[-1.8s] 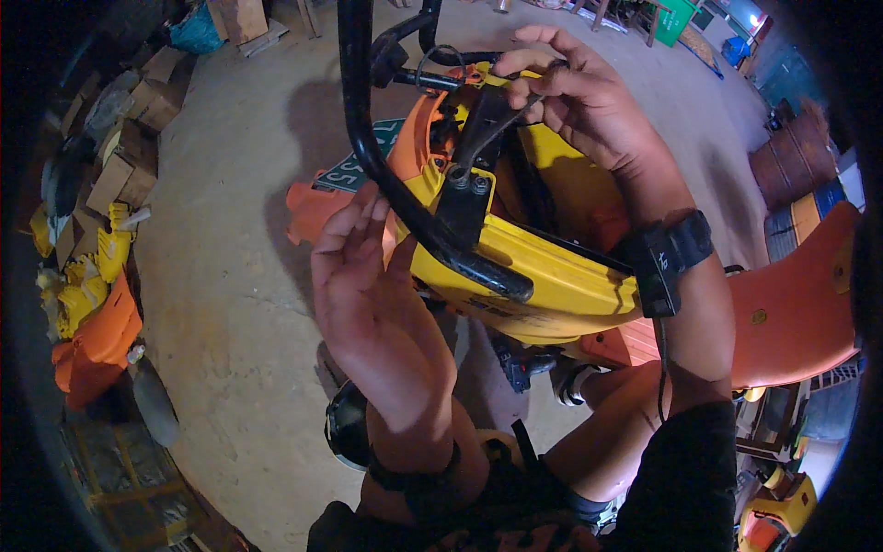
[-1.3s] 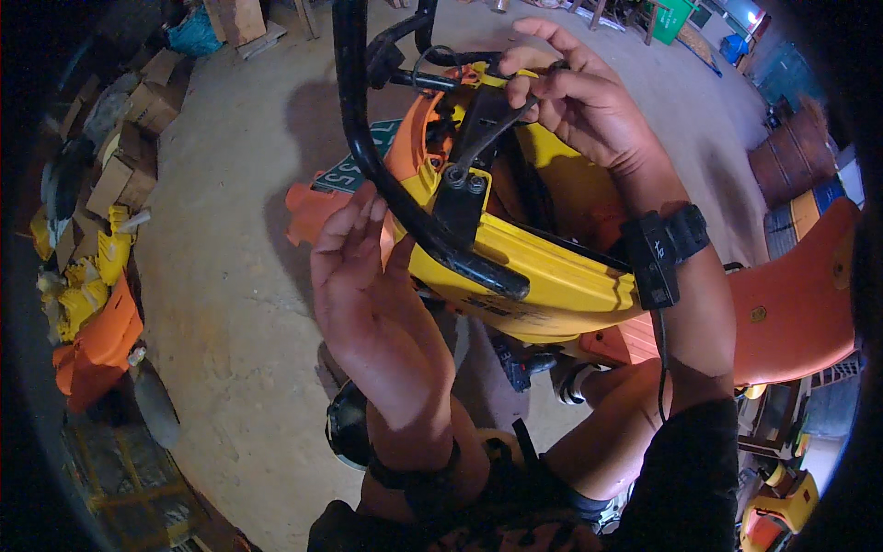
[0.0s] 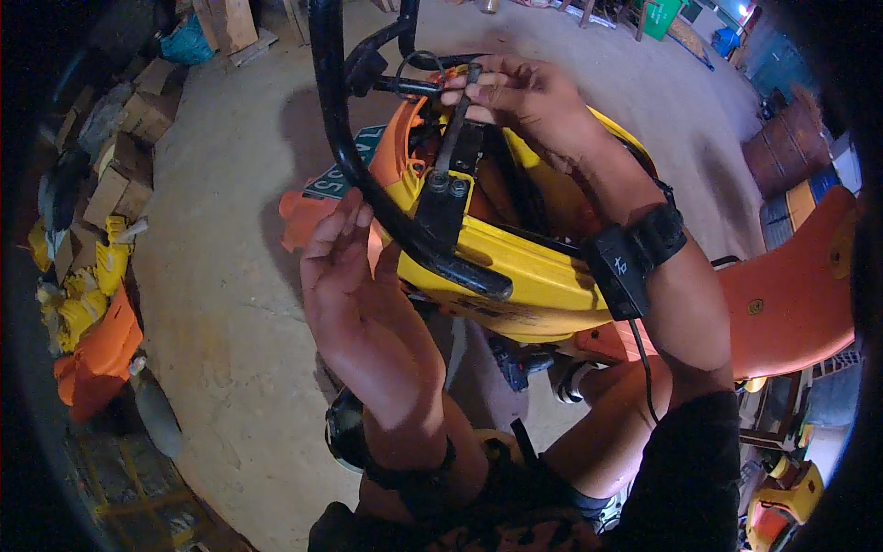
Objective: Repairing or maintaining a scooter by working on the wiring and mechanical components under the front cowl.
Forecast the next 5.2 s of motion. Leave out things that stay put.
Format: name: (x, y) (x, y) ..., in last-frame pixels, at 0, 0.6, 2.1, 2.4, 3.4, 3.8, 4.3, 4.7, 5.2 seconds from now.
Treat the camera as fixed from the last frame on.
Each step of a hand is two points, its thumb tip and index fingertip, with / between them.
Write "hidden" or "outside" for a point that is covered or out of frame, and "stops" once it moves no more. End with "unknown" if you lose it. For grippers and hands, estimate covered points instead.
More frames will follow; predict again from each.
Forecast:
metal ring wrench: (457, 121) (431, 119) (480, 105) (480, 115) (464, 113) (454, 112) (466, 96) (468, 113) (472, 118)
left hand: (337, 253)/(338, 201) (344, 238)/(344, 194) (440, 227)/(359, 180) (446, 228)/(377, 179) (448, 227)/(390, 179) stops
right hand: (469, 89)/(464, 58) (422, 105)/(418, 62) (477, 55)/(484, 38) (473, 68)/(477, 51) (440, 88)/(449, 62) (446, 77)/(437, 54) (451, 70)/(448, 27) (450, 80)/(465, 49) (454, 98)/(465, 73)

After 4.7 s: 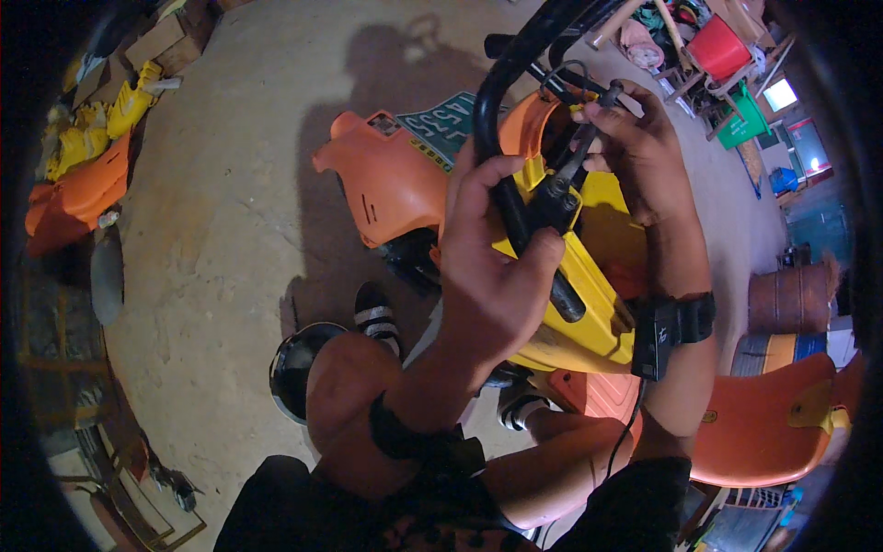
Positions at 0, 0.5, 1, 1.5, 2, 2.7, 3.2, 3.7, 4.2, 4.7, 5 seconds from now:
metal ring wrench: (586, 138) (585, 143) (566, 122) (564, 117) (609, 122) (587, 139) (585, 146) (571, 130) (636, 84) (617, 119) (602, 121)
left hand: (545, 236)/(525, 163) (541, 234)/(520, 164) (542, 235)/(524, 165) (542, 237)/(524, 163) (542, 235)/(522, 165) (537, 234)/(519, 165) (543, 238)/(526, 166) (543, 234)/(529, 164) (550, 186)/(572, 153) (525, 186)/(535, 175) (535, 185)/(537, 167)
right hand: (595, 104)/(611, 83) (587, 119)/(596, 102) (564, 119)/(572, 74) (563, 125)/(572, 61) (619, 102)/(633, 54) (602, 105)/(610, 83) (596, 120)/(603, 103) (568, 103)/(577, 58) (637, 98)/(627, 77) (626, 97)/(620, 81) (615, 98)/(611, 70)

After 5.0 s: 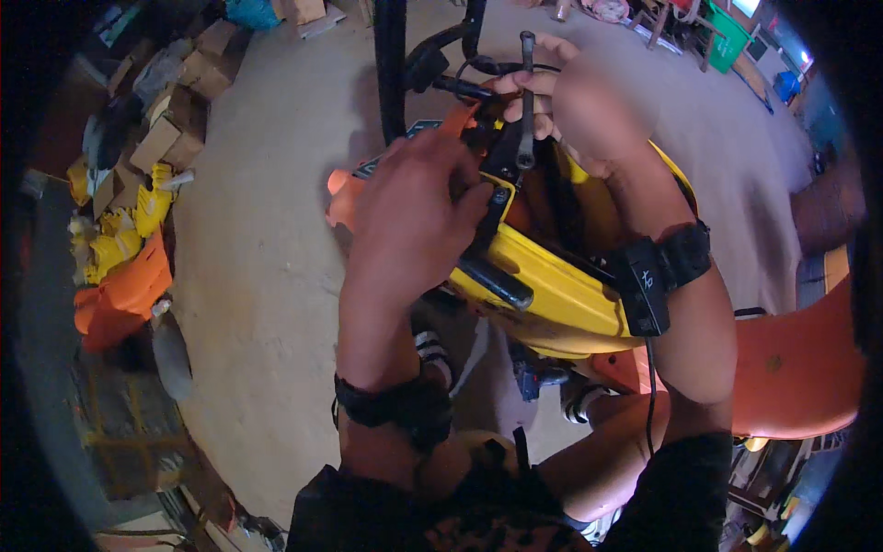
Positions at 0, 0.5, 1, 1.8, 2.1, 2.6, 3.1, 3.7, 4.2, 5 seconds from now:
metal ring wrench: (527, 101) (522, 130) (525, 128) (526, 130) (526, 131) (528, 133) (528, 139) (517, 133) (500, 133) (518, 118)
left hand: (471, 191)/(468, 173) (470, 185)/(479, 167) (471, 183)/(471, 165) (475, 183)/(472, 159) (469, 179)/(470, 155) (470, 186)/(474, 162) (471, 182)/(479, 165) (486, 177)/(486, 170) (474, 179)/(478, 165) (463, 192)/(477, 159)
right hand: (522, 75)/(520, 47) (513, 103)/(517, 65) (519, 98)/(525, 54) (517, 99)/(516, 57) (522, 100)/(526, 67) (523, 110)/(516, 70) (521, 115)/(523, 84) (503, 109)/(497, 74) (481, 106)/(470, 68) (510, 58)/(517, 34)

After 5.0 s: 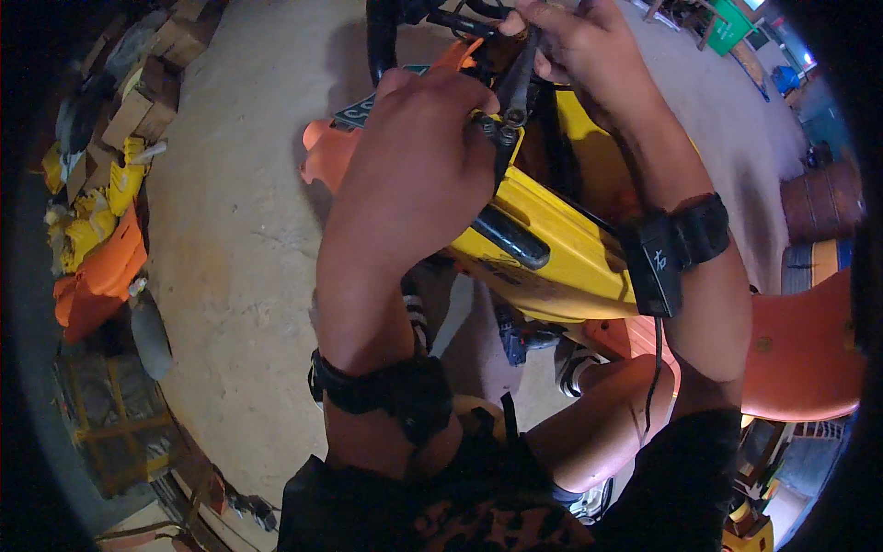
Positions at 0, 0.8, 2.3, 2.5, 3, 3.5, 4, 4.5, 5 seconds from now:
metal ring wrench: (527, 62) (530, 80) (538, 83) (525, 83) (496, 75) (485, 73) (477, 70) (488, 67) (517, 47)
left hand: (467, 134)/(483, 99) (471, 132)/(480, 104) (483, 125)/(485, 106) (484, 127)/(487, 106) (477, 133)/(476, 111) (481, 127)/(479, 110) (483, 131)/(478, 114) (482, 133)/(474, 119) (481, 130)/(482, 110)
right hand: outside (528, 34)/(536, 18) (528, 49)/(539, 40) (514, 42)/(517, 34) (486, 58)/(485, 9) (484, 55)/(458, 11) (480, 40)/outside (479, 51)/(465, 15) (533, 27)/outside

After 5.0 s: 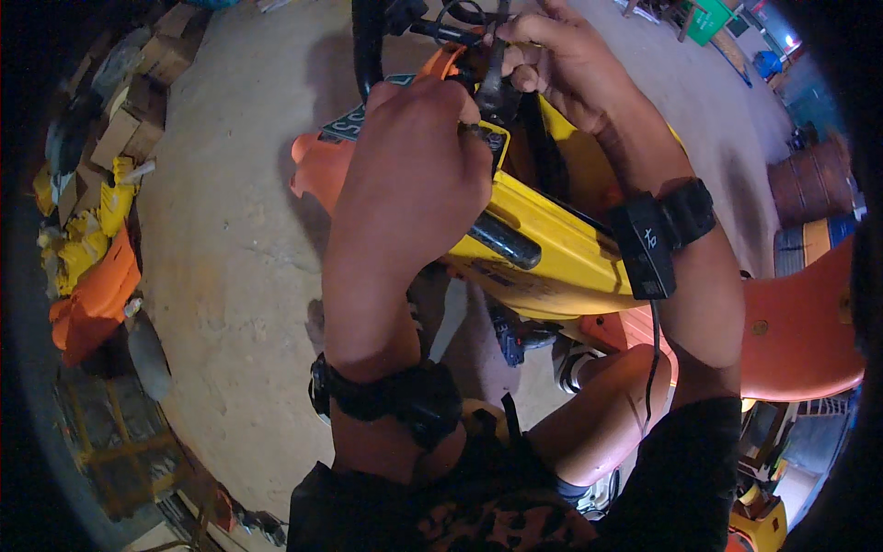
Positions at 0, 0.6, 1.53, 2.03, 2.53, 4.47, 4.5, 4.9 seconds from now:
metal ring wrench: (497, 50) (502, 77) (511, 83) (528, 82) (497, 82) (465, 75) stops
left hand: (465, 135)/(466, 115) (463, 137)/(462, 123) (466, 136)/(462, 123) (465, 134)/(469, 118) (467, 133)/(470, 116) (654, 417)/(679, 350) (655, 416)/(679, 350) (657, 426)/(682, 353)
right hand: (512, 30)/outside (502, 38)/(498, 12) (505, 44)/(516, 28) (525, 55)/(526, 36) (487, 53)/(482, 27) (467, 78)/(436, 20) (469, 79)/(438, 21) (471, 77)/(452, 19)

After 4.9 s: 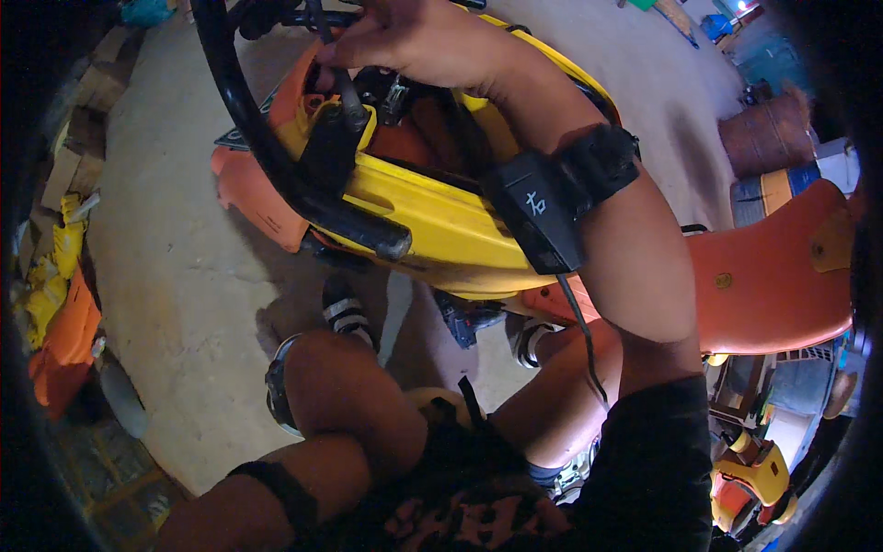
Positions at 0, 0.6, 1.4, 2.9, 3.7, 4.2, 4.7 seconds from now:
metal ring wrench: (334, 58) (323, 64) (348, 54) (350, 56) (347, 54) (349, 58) (353, 50)
left hand: (582, 433)/(603, 343) (558, 480)/(562, 345) (359, 178)/(389, 99) (522, 374)/(439, 349) (598, 342)/(631, 321) (478, 307)/(634, 290) (137, 255)/(150, 158)
right hand: (338, 57)/(324, 2) (318, 55)/(312, 7) (344, 59)/(339, 4) (341, 62)/(339, 4) (337, 60)/(329, 6) (346, 61)/(334, 4) (347, 56)/(342, 3)

